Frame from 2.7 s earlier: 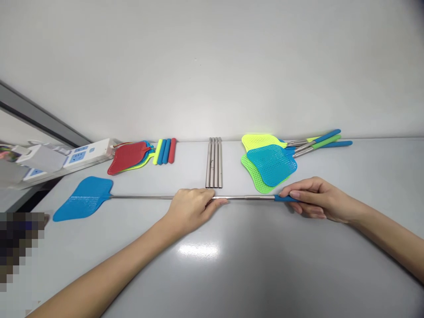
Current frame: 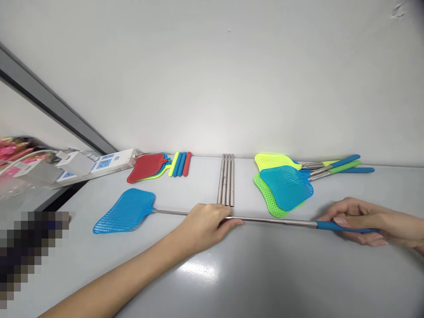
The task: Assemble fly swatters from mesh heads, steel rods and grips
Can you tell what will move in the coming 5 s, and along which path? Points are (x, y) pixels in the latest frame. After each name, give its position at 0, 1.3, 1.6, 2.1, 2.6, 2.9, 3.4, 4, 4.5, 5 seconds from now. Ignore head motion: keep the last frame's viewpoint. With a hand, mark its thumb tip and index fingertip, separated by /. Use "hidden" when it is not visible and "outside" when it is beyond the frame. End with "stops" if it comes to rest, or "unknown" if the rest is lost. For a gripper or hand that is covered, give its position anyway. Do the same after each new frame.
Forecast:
blue fly swatter with telescopic steel rod and blue grip: (236, 218) (242, 220) (242, 220) (243, 220) (243, 220) (243, 221) (242, 223) (238, 218) (231, 210) (231, 211)
left hand: (240, 221)/(223, 228) (239, 220)/(224, 229) (239, 220)/(224, 229) (239, 221)/(223, 229) (240, 221)/(224, 229) (241, 223)/(225, 230) (246, 227)/(230, 233) (243, 222)/(232, 225) (239, 213)/(219, 218) (238, 213)/(218, 220)
right hand: (330, 218)/(318, 227) (310, 223)/(317, 235) (308, 222)/(311, 235) (307, 223)/(303, 232) (303, 220)/(306, 233) (298, 223)/(302, 235) (299, 226)/(291, 232) (309, 222)/(294, 224) (314, 213)/(299, 217) (327, 208)/(310, 214)

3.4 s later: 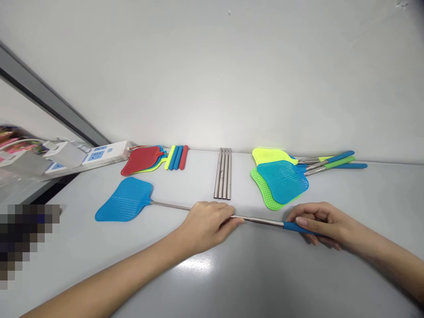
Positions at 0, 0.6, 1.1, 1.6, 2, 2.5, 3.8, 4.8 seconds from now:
blue fly swatter with telescopic steel rod and blue grip: (237, 216) (233, 212) (227, 204) (227, 205) (235, 207) (235, 210) (235, 213) (238, 213)
left hand: (241, 220)/(225, 227) (239, 216)/(227, 218) (234, 207)/(215, 212) (233, 206)/(214, 213) (233, 211)/(218, 219) (230, 211)/(222, 218) (231, 213)/(226, 214) (234, 214)/(227, 221)
right hand: (293, 219)/(285, 225) (302, 215)/(288, 217) (307, 206)/(293, 210) (320, 201)/(304, 207) (321, 195)/(309, 209) (315, 199)/(306, 208) (303, 208)/(291, 212) (299, 209)/(287, 214)

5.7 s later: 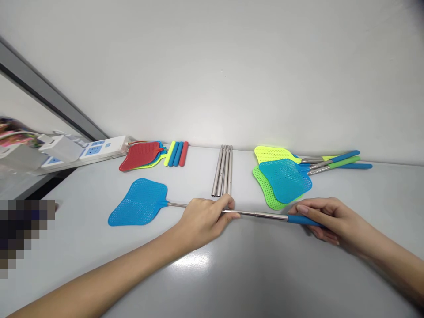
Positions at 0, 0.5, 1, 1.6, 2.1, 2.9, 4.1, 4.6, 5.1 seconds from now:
blue fly swatter with telescopic steel rod and blue grip: (233, 211) (232, 211) (231, 211) (231, 211) (231, 212) (231, 212) (232, 208) (238, 199) (241, 211)
left hand: (237, 213)/(229, 210) (238, 213)/(229, 209) (239, 212)/(229, 209) (239, 213)/(227, 211) (240, 214)/(229, 211) (240, 214)/(229, 211) (241, 213)/(228, 213) (235, 205)/(234, 203) (236, 215)/(227, 220)
right hand: (298, 209)/(286, 213) (295, 207)/(283, 210) (291, 207)/(280, 211) (289, 206)/(278, 209) (287, 207)/(276, 213) (282, 208)/(272, 211) (308, 207)/(284, 210) (314, 187)/(298, 191) (323, 196)/(323, 221)

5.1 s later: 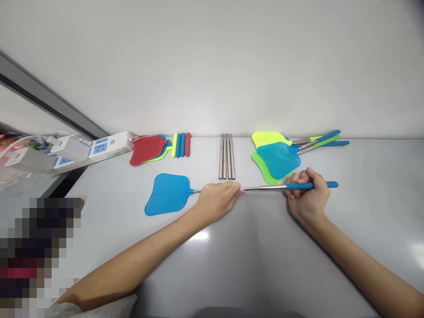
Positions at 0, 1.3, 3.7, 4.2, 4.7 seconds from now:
left hand: (241, 191)/(234, 196) (248, 196)/(240, 199) unknown
right hand: (307, 170)/(306, 187) (293, 175)/(287, 188) stops

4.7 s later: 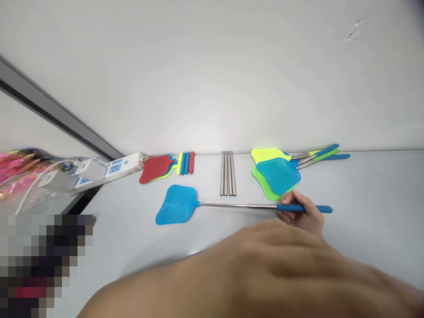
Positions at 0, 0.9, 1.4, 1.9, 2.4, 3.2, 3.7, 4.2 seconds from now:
blue fly swatter with telescopic steel rod and blue grip: (244, 206) (249, 205) (249, 209) (249, 213) (248, 215) (246, 215) stops
left hand: (306, 292)/(349, 292) (221, 210)/(213, 217) (221, 212)/(213, 226) (222, 214)/(211, 228) (223, 215)/(210, 227) (223, 216)/(211, 228) (224, 217)/(213, 229) (226, 216)/(216, 230)
right hand: (294, 192)/(289, 205) (302, 185)/(298, 198) (297, 197)/(284, 202) (297, 201)/(285, 207) (294, 203)/(281, 210) (287, 201)/(276, 211) (284, 202)/(271, 212) (282, 204)/(270, 214)

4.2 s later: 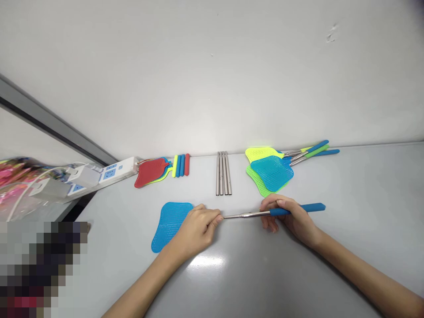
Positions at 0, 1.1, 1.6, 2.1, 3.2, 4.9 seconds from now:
blue fly swatter with telescopic steel rod and blue grip: (240, 216) (239, 210) (240, 211) (241, 210) (247, 208) (246, 209)
right hand: (276, 201)/(264, 212) (276, 190)/(268, 199) (275, 190)/(269, 199) (275, 191)/(268, 201) (278, 192)/(271, 201) unknown

